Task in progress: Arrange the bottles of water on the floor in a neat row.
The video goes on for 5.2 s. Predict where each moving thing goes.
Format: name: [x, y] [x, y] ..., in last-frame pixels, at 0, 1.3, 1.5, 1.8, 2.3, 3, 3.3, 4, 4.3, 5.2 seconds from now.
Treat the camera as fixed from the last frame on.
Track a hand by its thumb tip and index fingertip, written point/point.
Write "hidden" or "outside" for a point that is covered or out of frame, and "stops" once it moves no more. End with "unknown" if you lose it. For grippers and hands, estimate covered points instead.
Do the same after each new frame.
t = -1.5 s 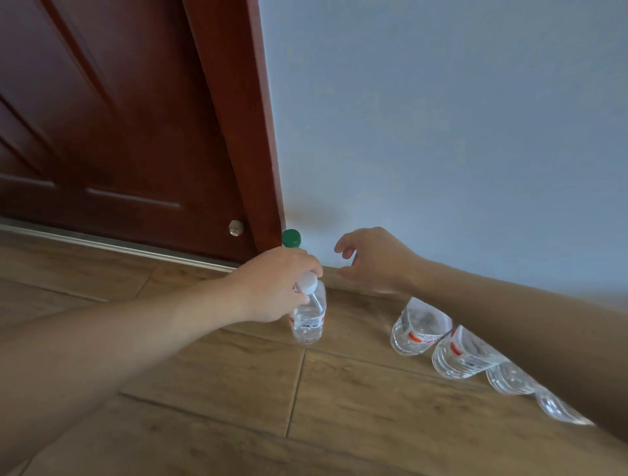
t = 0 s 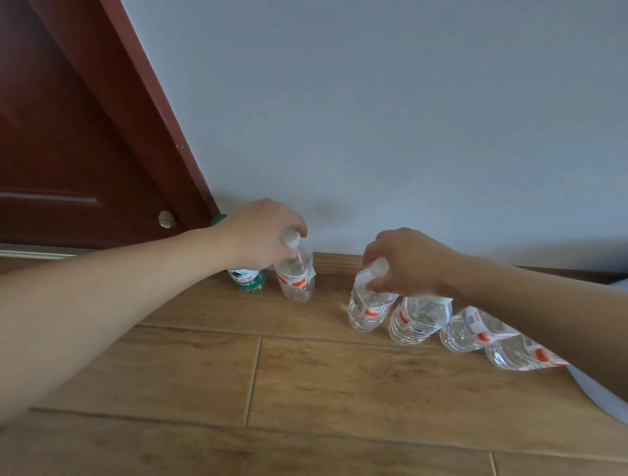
clear water bottle with white cap and red label: [295, 272] [276, 266] [273, 266] [271, 268] [271, 271] [276, 272] [275, 273] [266, 266] stops
clear water bottle with white cap and red label: [371, 298] [346, 279] [331, 271] [321, 270] [318, 271] [320, 271] [320, 272] [302, 264] stops
left hand: [296, 247]/[306, 231] [281, 244]/[289, 228] [281, 242]/[289, 227] [286, 242]/[282, 231] [270, 246]/[290, 241] [285, 249]/[294, 231] [279, 243]/[295, 231] [269, 237]/[277, 229] [267, 237]/[271, 232] [269, 235]/[276, 220]
right hand: [362, 283]/[361, 263] [339, 258]/[341, 242] [323, 250]/[326, 234] [311, 245]/[317, 232] [319, 252]/[309, 236] [323, 250]/[316, 233] [327, 251]/[313, 233] [309, 240]/[300, 225] [304, 240]/[297, 226] [302, 241]/[295, 225]

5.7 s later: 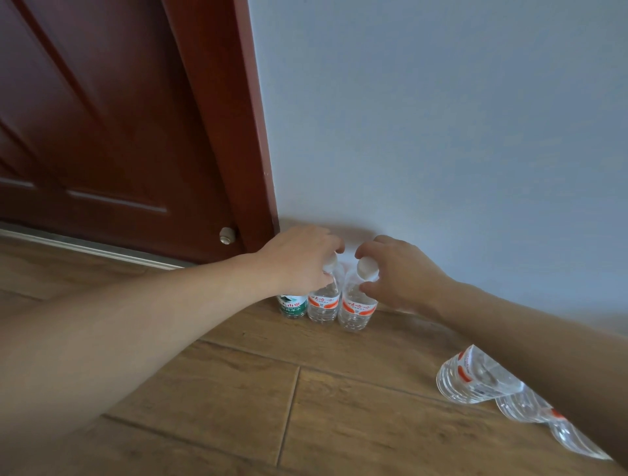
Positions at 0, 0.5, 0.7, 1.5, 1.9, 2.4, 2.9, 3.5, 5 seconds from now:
clear water bottle with white cap and red label: [325, 297] [336, 312] stops
clear water bottle with white cap and red label: [359, 300] [362, 315] stops
clear water bottle with white cap and red label: [476, 376] [476, 376] [476, 376] [476, 376] [476, 376] [476, 376] [480, 376] [428, 341] [399, 315]
clear water bottle with white cap and red label: [524, 405] [524, 405] [524, 405] [524, 405] [524, 405] [524, 405] [541, 391] [488, 352] [440, 324]
left hand: [335, 267]/[343, 243] [335, 269]/[342, 241] [335, 270]/[341, 241] [372, 278]/[371, 231] [448, 311]/[463, 250] [543, 370]/[553, 321] [530, 371]/[533, 354] [452, 322]/[470, 319] [420, 293]/[430, 279]
right hand: [360, 279]/[355, 254] [361, 285]/[360, 250] [363, 284]/[357, 251] [407, 283]/[408, 231] [503, 315]/[504, 253] [619, 393]/[607, 331] [612, 390]/[586, 358] [535, 337]/[516, 312] [471, 303]/[461, 279]

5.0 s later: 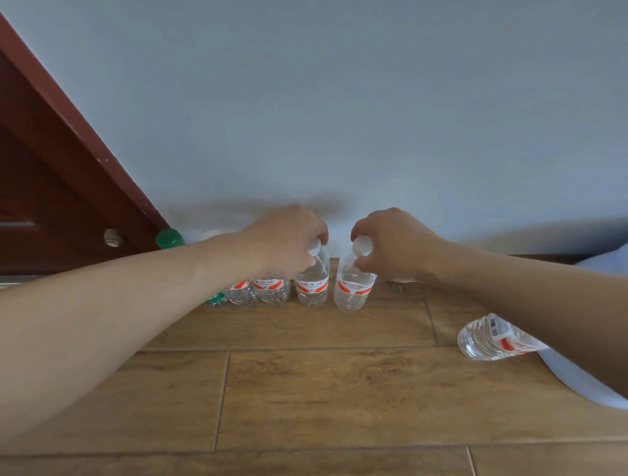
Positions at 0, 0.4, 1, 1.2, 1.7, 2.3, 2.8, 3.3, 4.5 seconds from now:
clear water bottle with white cap and red label: [312, 279] [308, 276] [304, 275] [303, 273] [303, 275] [303, 275] [302, 274] [302, 274] [309, 242]
clear water bottle with white cap and red label: [355, 279] [355, 280] [348, 280] [349, 281] [345, 279] [346, 278] [338, 271] [337, 271] [344, 278]
left hand: [312, 254]/[323, 239] [304, 248]/[315, 234] [303, 246]/[313, 231] [303, 245]/[313, 230] [303, 244]/[314, 230] [306, 245]/[316, 229] [303, 245]/[314, 230] [305, 245]/[315, 231] [310, 246]/[315, 215]
right hand: [357, 252]/[350, 232] [369, 257]/[343, 240] [346, 253]/[355, 240] [343, 260]/[340, 236] [354, 254]/[340, 236] [352, 256]/[337, 237] [339, 244]/[332, 228] [342, 246]/[331, 229] [339, 254]/[333, 220]

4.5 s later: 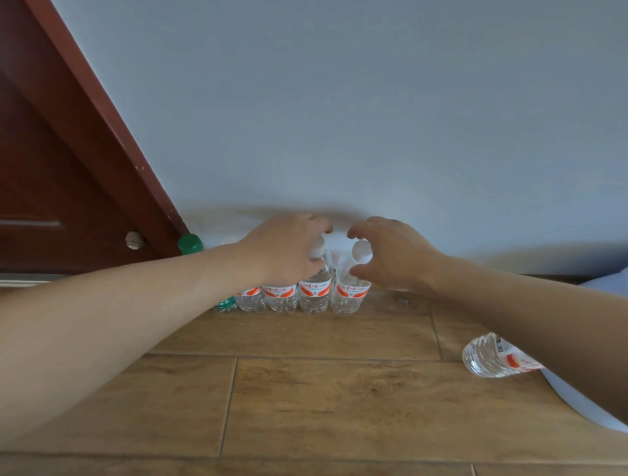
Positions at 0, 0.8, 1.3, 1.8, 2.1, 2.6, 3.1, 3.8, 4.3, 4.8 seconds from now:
clear water bottle with white cap and red label: [500, 357] [500, 357] [500, 357] [512, 350] [507, 346] [464, 324] [426, 301] [410, 293] [397, 287] [387, 284]
left hand: [325, 256]/[330, 226] [398, 252]/[395, 203] [457, 275]/[450, 229] [467, 287]/[457, 244] [454, 290]/[442, 244] [397, 277]/[388, 236] [355, 276]/[351, 232] [340, 278]/[340, 252] [355, 263]/[365, 229] [365, 258]/[375, 236]
right hand: [352, 265]/[347, 233] [494, 282]/[510, 226] [556, 344]/[540, 292] [567, 346]/[541, 321] [554, 336]/[530, 317] [500, 308]/[478, 291] [451, 281]/[430, 268] [427, 271]/[411, 256] [409, 261]/[399, 245] [396, 257]/[387, 241]

